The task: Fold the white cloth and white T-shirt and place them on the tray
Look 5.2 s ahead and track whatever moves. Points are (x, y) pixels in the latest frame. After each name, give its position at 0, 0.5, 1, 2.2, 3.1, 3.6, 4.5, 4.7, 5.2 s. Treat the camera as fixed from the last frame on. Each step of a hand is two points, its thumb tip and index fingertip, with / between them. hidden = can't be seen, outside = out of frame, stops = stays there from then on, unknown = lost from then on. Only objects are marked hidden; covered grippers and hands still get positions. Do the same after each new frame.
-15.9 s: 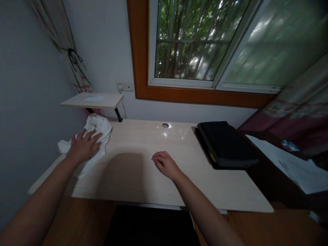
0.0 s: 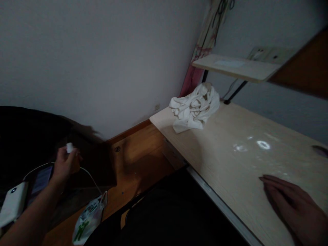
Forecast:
small amber spray bottle: (72, 159) (160, 182) (185, 201) (179, 197) (173, 194) (173, 193) (190, 204) (196, 208) (210, 221)
left hand: (78, 148)/(73, 148) (168, 182)/(165, 187) (195, 205)/(194, 207) (185, 184)/(185, 175) (178, 178)/(175, 166) (181, 181)/(176, 166) (197, 201)/(196, 177) (202, 222)/(210, 197) outside/(229, 218)
right hand: (271, 190)/(263, 182) (208, 186)/(199, 180) (187, 191)/(193, 204) (274, 184)/(272, 199) (272, 184)/(269, 198) (270, 185)/(266, 196) (271, 185)/(269, 199) (270, 184)/(271, 200) (272, 184)/(273, 201)

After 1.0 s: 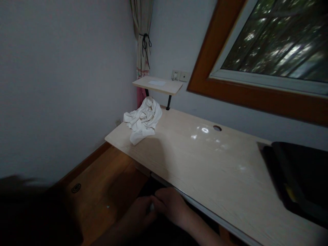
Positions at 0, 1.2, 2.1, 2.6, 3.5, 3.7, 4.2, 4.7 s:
small amber spray bottle: (151, 209) (142, 210) (137, 209) (137, 209) (150, 211) (156, 210) (168, 215) (163, 208)
left hand: (158, 208)/(159, 210) (145, 193)/(145, 183) (139, 190)/(137, 178) (142, 191)/(136, 178) (155, 203)/(152, 181) (162, 221)/(165, 193) (172, 238)/(180, 202) (167, 215)/(173, 191)
right hand: (150, 198)/(158, 207) (198, 160)/(202, 171) (198, 160)/(201, 170) (198, 161)/(199, 170) (198, 161)/(201, 171) stops

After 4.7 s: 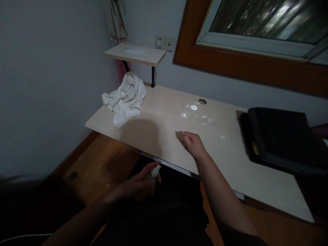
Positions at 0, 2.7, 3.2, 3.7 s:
small amber spray bottle: (150, 178) (139, 211) (125, 192) (115, 179)
left hand: (153, 183)/(159, 163) (159, 233)/(166, 214) unknown

